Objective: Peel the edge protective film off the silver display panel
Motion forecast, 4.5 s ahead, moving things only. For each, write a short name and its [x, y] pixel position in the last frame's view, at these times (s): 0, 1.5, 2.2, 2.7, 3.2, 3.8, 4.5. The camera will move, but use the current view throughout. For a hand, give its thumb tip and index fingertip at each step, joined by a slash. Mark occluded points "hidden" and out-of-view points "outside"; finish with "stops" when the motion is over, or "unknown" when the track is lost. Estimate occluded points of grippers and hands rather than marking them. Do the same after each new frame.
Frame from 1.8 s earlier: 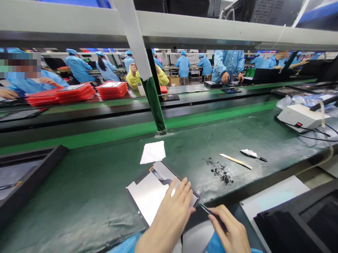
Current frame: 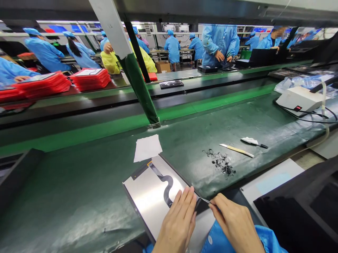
metal tweezers: [209, 202] [210, 201] [210, 202] [210, 202] [210, 203] [210, 203] [211, 209]
right hand: [212, 202]/[211, 210] [211, 201]/[214, 209] [211, 201]/[213, 210] [210, 200]/[215, 211] [210, 201]/[217, 211] [211, 201]/[219, 211] [211, 207]/[220, 216]

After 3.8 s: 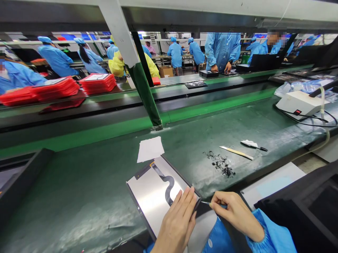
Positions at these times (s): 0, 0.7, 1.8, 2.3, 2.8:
silver display panel with black front: [168, 206] [167, 205] [165, 199] [164, 199] [167, 202]
left hand: [189, 210]/[198, 196] [191, 209]/[199, 196] [212, 161]/[207, 160] [192, 198]/[195, 189] [193, 213]/[197, 196]
right hand: [211, 202]/[218, 211] [211, 208]/[219, 217] [217, 204]/[215, 202] [213, 206]/[208, 207] [211, 206]/[208, 210]

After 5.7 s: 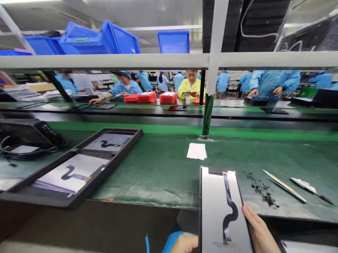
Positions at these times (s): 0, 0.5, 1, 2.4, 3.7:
silver display panel with black front: [224, 214] [223, 211] [222, 198] [230, 201] [229, 203]
right hand: [241, 204]/[235, 202] [242, 205]/[237, 201] [244, 192]/[240, 189] [210, 186]/[202, 189] [210, 213]/[204, 209]

